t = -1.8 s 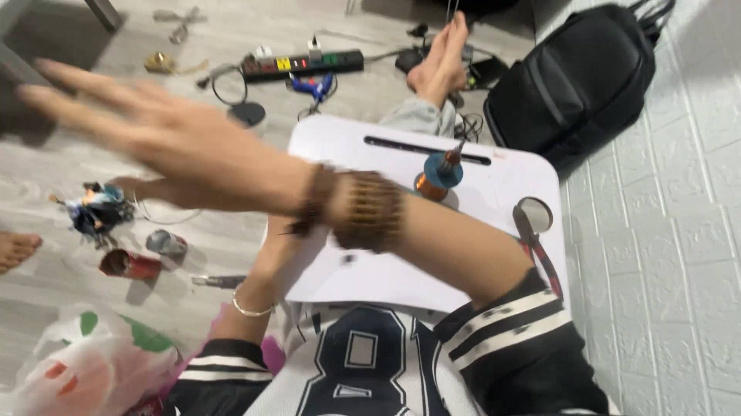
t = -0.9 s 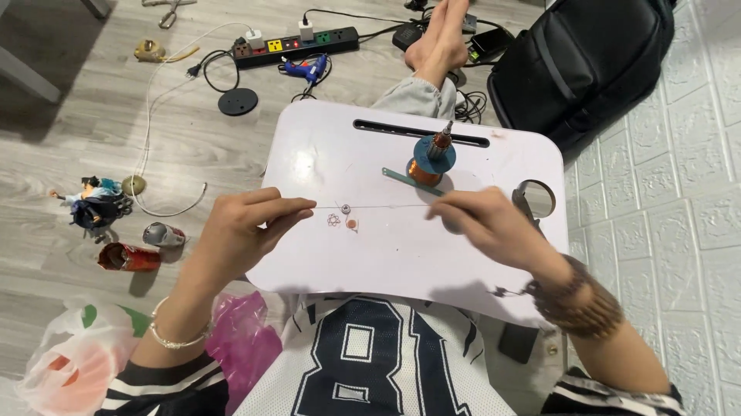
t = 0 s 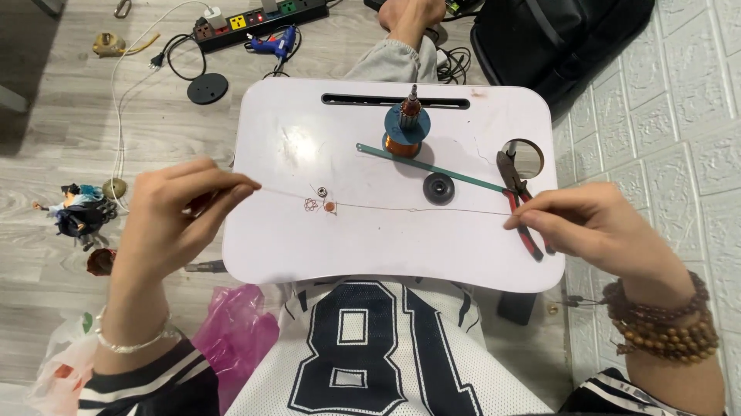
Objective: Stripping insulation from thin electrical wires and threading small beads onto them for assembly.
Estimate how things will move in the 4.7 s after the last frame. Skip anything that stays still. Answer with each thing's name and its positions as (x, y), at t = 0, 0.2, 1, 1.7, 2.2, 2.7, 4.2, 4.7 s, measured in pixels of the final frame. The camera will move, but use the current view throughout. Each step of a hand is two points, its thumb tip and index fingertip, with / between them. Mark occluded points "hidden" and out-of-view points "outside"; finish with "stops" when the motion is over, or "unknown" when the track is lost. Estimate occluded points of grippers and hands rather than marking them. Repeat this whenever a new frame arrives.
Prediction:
thin copper wire: (388, 209) (374, 191) (374, 202) (392, 216) (395, 231) (398, 226) (410, 105) (409, 89)
left hand: (254, 193)/(254, 188) (266, 179)/(268, 180) (354, 205)/(365, 176) (348, 223)/(357, 221) (338, 242)/(347, 236) (333, 234)/(340, 230) (295, 94)/(300, 103) (298, 76)/(303, 87)
right hand: (529, 223)/(510, 227) (481, 208)/(471, 218) (442, 222)/(433, 228) (498, 229)/(492, 214) (525, 238)/(518, 230) (535, 234)/(531, 224) (530, 111)/(524, 118) (521, 97)/(515, 109)

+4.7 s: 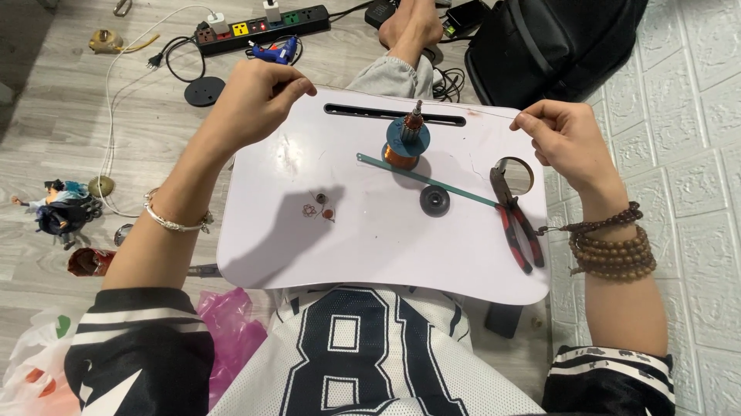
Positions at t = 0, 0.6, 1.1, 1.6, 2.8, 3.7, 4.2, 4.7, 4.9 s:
thin copper wire: (415, 103) (414, 102) (412, 117) (414, 119) (419, 111) (438, 124) (446, 103) stops
left hand: (308, 82)/(311, 93) (309, 77)/(313, 87) (315, 78)/(315, 88) (320, 84)/(320, 100) (351, 92)/(354, 71) (402, 139)/(415, 123) (411, 112)/(420, 102) (415, 109)/(422, 94) (413, 105)/(418, 100)
right hand: (519, 119)/(513, 129) (514, 113)/(508, 125) (508, 111)/(502, 125) (510, 115)/(505, 128) (515, 113)/(507, 125) (515, 129)/(504, 142) (515, 121)/(505, 129) (506, 124)/(497, 127) (501, 127)/(493, 131)

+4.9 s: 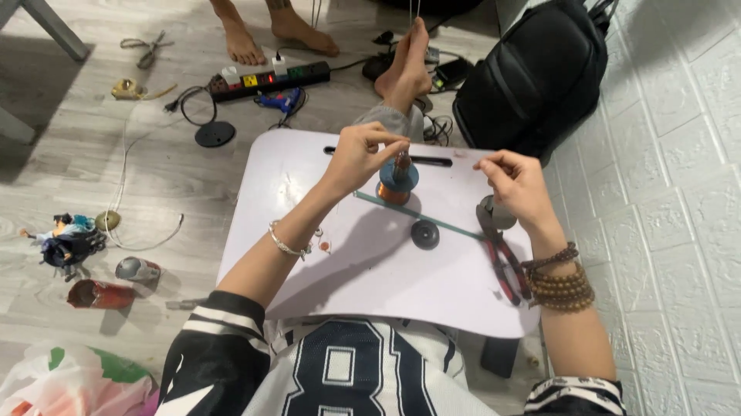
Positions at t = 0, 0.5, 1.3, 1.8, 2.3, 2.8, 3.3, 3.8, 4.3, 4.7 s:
thin copper wire: (435, 146) (433, 150) (427, 168) (421, 225) (416, 245) (417, 253) (416, 258) (418, 267) (418, 268) (420, 275)
left hand: (405, 144)/(409, 140) (406, 144)/(408, 137) (396, 167)/(406, 159) (399, 223)/(407, 224) (397, 239)/(408, 241) (399, 243)/(405, 249) (399, 247)/(405, 252) (403, 256)/(407, 262) (402, 257)/(412, 258) (398, 262)/(412, 268)
right hand: (483, 164)/(476, 167) (477, 176)/(471, 176) (465, 172)/(453, 175) (439, 229)/(430, 213) (435, 244)/(425, 243) (434, 250)/(426, 246) (435, 258)/(425, 252) (436, 264)/(426, 258) (434, 268)/(424, 260) (436, 278)/(425, 270)

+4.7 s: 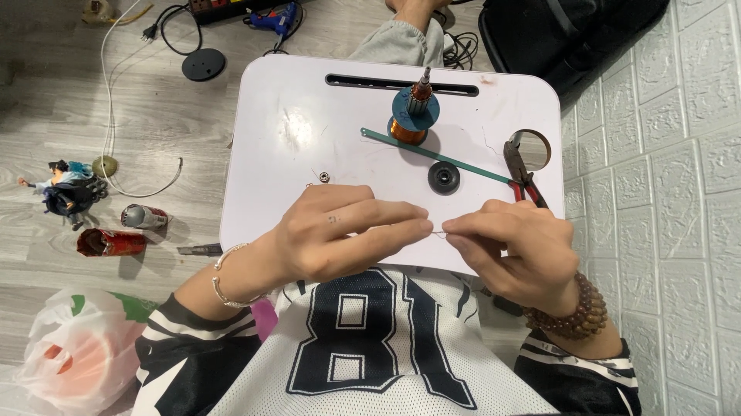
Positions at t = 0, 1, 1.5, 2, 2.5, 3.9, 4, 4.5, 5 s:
left hand: (412, 220)/(429, 227) (409, 236)/(429, 239) (408, 232)/(429, 235) (414, 230)/(426, 236) (416, 228)/(423, 236) (412, 225)/(416, 236) (412, 225)/(416, 236) (415, 232)/(424, 240) (413, 233)/(418, 240)
right hand: (457, 234)/(445, 225) (448, 232)/(433, 228) (448, 231)/(434, 230) (445, 231)/(428, 229) (439, 230)/(424, 226) (447, 241)/(436, 242) (439, 240)/(435, 232) (441, 253)/(449, 245) (446, 246)/(436, 241)

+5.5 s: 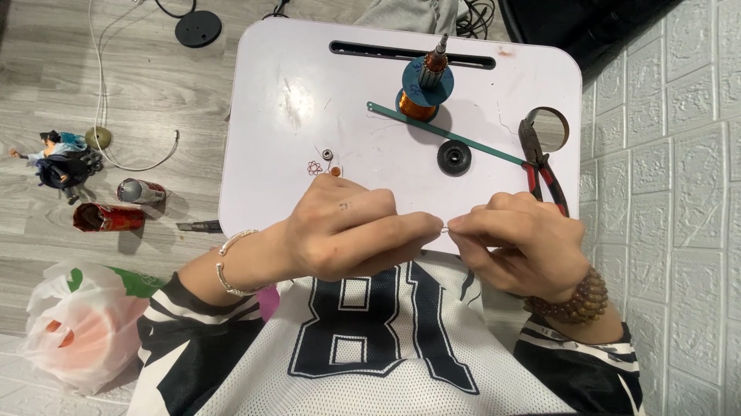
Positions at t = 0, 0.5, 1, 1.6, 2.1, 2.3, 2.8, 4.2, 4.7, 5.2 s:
thin copper wire: (446, 229) (447, 231) (443, 239) (444, 236) (447, 238) (445, 236) (446, 234) (441, 213) (428, 185) (453, 29)
left hand: (428, 223)/(434, 228) (429, 223)/(438, 228) (425, 235)/(437, 226) (432, 235)/(432, 226) (431, 235)/(434, 226) (430, 235)/(436, 227) (432, 235)/(440, 225) (430, 212)/(429, 210) (410, 178)/(424, 177) (440, 30)/(442, 28)
right hand: (455, 234)/(454, 228) (462, 226)/(451, 219) (448, 240)/(454, 236) (448, 232)/(454, 232) (449, 237)/(460, 236) (452, 233)/(458, 234) (451, 230)/(457, 231) (444, 220)/(453, 207) (432, 188)/(430, 182) (466, 31)/(458, 34)

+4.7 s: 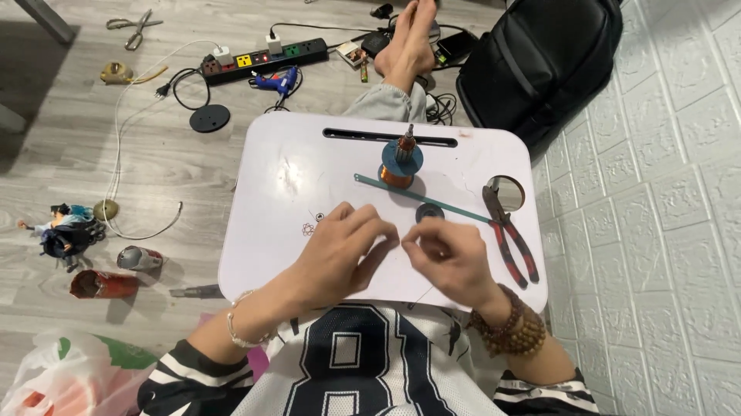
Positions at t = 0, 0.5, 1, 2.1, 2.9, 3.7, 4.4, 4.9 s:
thin copper wire: (401, 242) (414, 125) (414, 123) (443, 214) (429, 224) (376, 252) (380, 247) (379, 244)
left hand: (386, 236)/(397, 235) (404, 126)/(406, 124) (401, 123)/(407, 119) (416, 215)/(431, 214) (403, 220)/(416, 219) (319, 250)/(319, 247) (290, 238)/(291, 238) (279, 236)/(278, 235)
right hand: (404, 245)/(402, 239) (423, 127)/(418, 129) (426, 124)/(423, 123) (461, 212)/(457, 216) (451, 225)/(443, 227) (430, 258)/(424, 261) (482, 254)/(478, 255) (488, 249)/(483, 251)

